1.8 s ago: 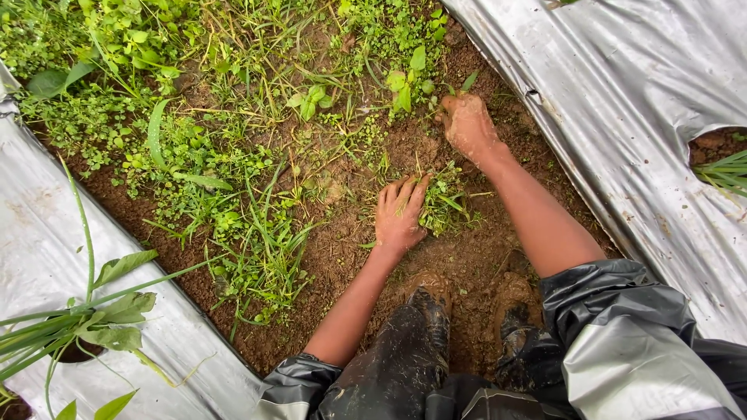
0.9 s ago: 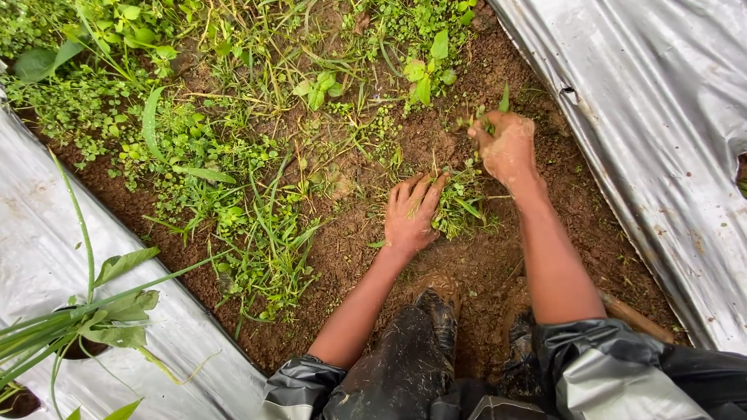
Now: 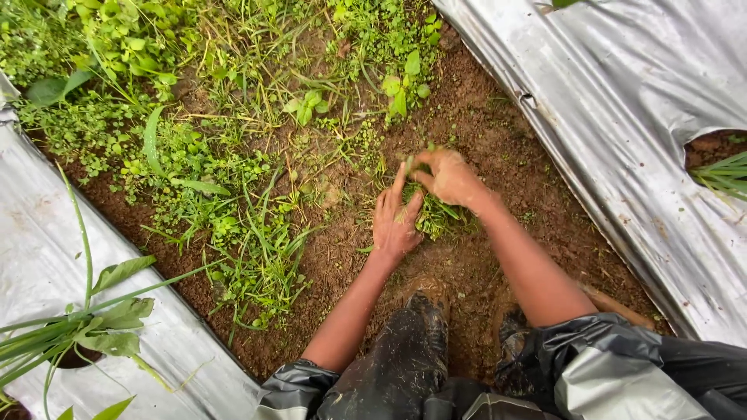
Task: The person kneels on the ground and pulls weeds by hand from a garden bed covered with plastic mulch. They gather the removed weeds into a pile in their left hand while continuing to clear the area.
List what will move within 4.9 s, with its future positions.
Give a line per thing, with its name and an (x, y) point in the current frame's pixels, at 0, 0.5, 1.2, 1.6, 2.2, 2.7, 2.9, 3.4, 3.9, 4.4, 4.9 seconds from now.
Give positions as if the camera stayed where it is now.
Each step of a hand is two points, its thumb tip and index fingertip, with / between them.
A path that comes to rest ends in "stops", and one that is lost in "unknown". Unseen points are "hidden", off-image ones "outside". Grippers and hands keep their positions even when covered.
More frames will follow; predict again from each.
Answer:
broad-leaved weed seedling: (403, 84) (403, 84) (403, 84) (403, 84) (403, 84) (403, 84) (399, 72) (384, 76) (407, 81) (382, 90) (394, 80)
right hand: (414, 179)/(411, 175) (424, 133)/(424, 124) (415, 144)/(414, 141) (406, 101)/(404, 94) (441, 151)/(441, 148) (391, 127)/(390, 115) (404, 101)/(404, 83) (381, 107)/(381, 99) (425, 126)/(421, 126) (408, 96)/(402, 89) (400, 110)/(405, 91)

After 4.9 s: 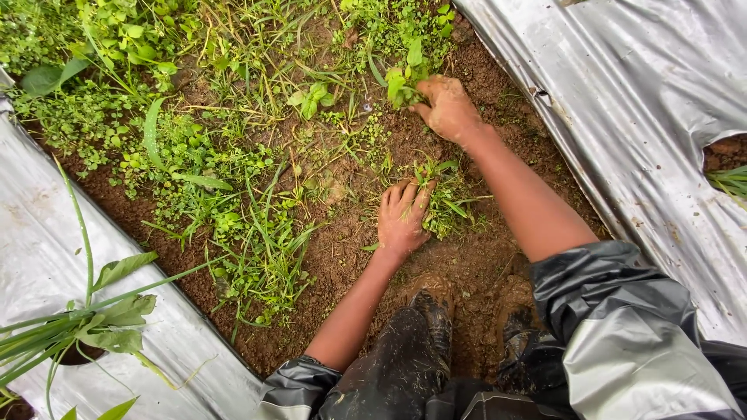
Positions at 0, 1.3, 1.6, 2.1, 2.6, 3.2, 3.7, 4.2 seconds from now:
broad-leaved weed seedling: (405, 77) (426, 70) (413, 80) (417, 52) (415, 54) (415, 76) (415, 76) (420, 66)
right hand: (410, 107)/(415, 87) (439, 72)/(418, 78) (406, 116)/(420, 99) (425, 97)/(411, 84) (405, 100)/(408, 85) (436, 165)/(435, 154) (431, 121)/(429, 109) (429, 85)/(431, 79)

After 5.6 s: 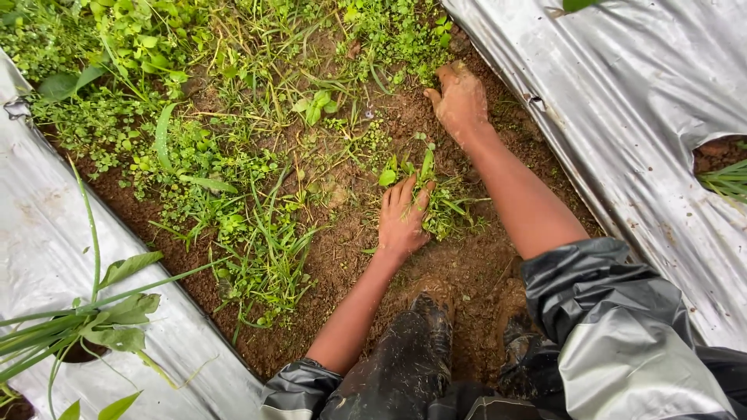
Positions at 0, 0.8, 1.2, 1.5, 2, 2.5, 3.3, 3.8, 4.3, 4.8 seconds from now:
left hand: (427, 238)/(430, 180) (428, 239)/(432, 182) (418, 231)/(431, 183) (419, 231)/(432, 182) (420, 233)/(432, 183) (421, 233)/(431, 181) (426, 235)/(433, 179) (429, 236)/(432, 183) (428, 238)/(434, 186) (427, 251)/(428, 202)
right hand: (426, 91)/(436, 74) (434, 85)/(434, 67) (427, 145)/(434, 140) (429, 88)/(432, 77) (432, 136)/(431, 141) (429, 126)/(429, 120) (439, 96)/(438, 100) (443, 184)/(430, 181) (465, 157)/(459, 151) (485, 143)/(487, 147)

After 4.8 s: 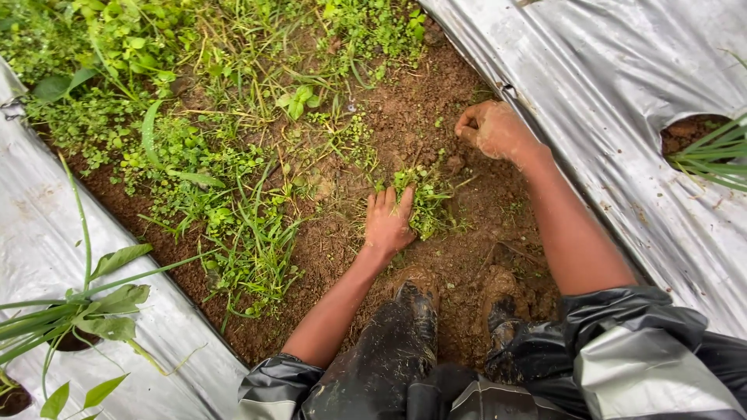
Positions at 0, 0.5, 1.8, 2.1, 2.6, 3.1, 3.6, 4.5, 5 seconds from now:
bunch of pulled weeds: (425, 201) (421, 201) (388, 219) (389, 223) (399, 217) stops
hand weeder with wooden handle: hidden (572, 274) (548, 197) stops
left hand: (408, 239)/(408, 190) (397, 228)/(400, 184) (368, 250)/(371, 208) (367, 246)/(374, 213) (379, 250)/(385, 207) (385, 251)/(383, 209) (383, 248)/(383, 213) (382, 249)/(385, 211) (382, 246)/(390, 200)
right hand: (457, 130)/(460, 133) (536, 254)/(541, 251) (410, 176)/(412, 171) (419, 117)/(415, 108) (406, 112)/(408, 119) (379, 171)/(376, 156) (367, 182)/(377, 173) (383, 143)/(387, 146) (370, 170)/(372, 156)

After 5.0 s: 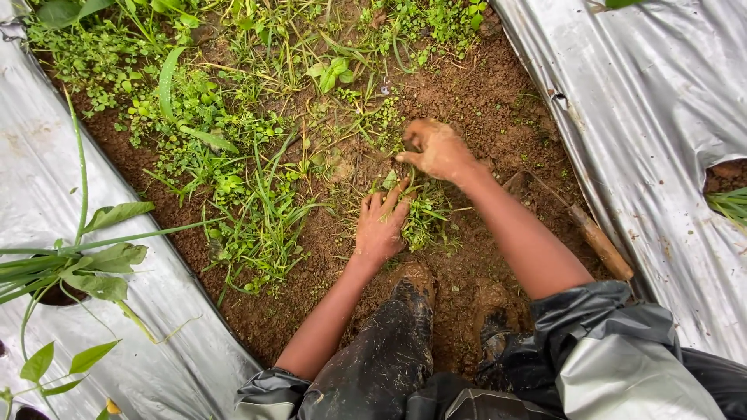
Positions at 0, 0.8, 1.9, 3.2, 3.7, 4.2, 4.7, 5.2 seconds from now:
right hand: (400, 159)/(404, 145) (406, 151)/(402, 147) (419, 133)/(420, 132) (404, 140)/(405, 137) (406, 121)/(405, 121) (408, 131)/(403, 130) (407, 131)/(406, 126) (395, 136)/(396, 136)

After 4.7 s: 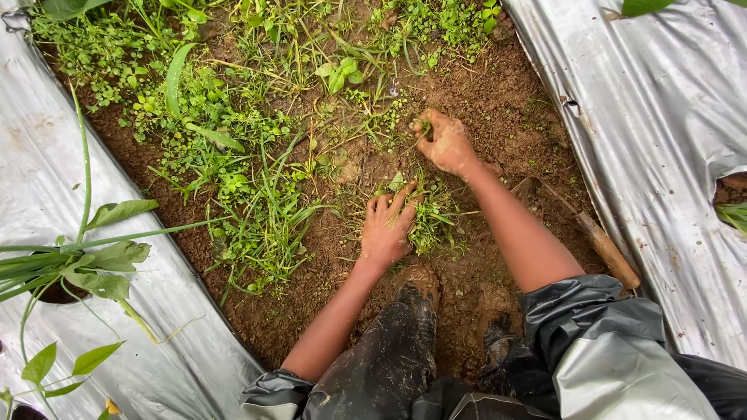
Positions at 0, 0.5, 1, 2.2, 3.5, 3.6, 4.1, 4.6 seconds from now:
right hand: (415, 133)/(414, 128) (402, 138)/(403, 138) (401, 134)/(399, 133) (407, 123)/(410, 123) (422, 146)/(414, 149) (419, 136)/(411, 134) (412, 155)/(406, 154) (397, 142)/(393, 146)

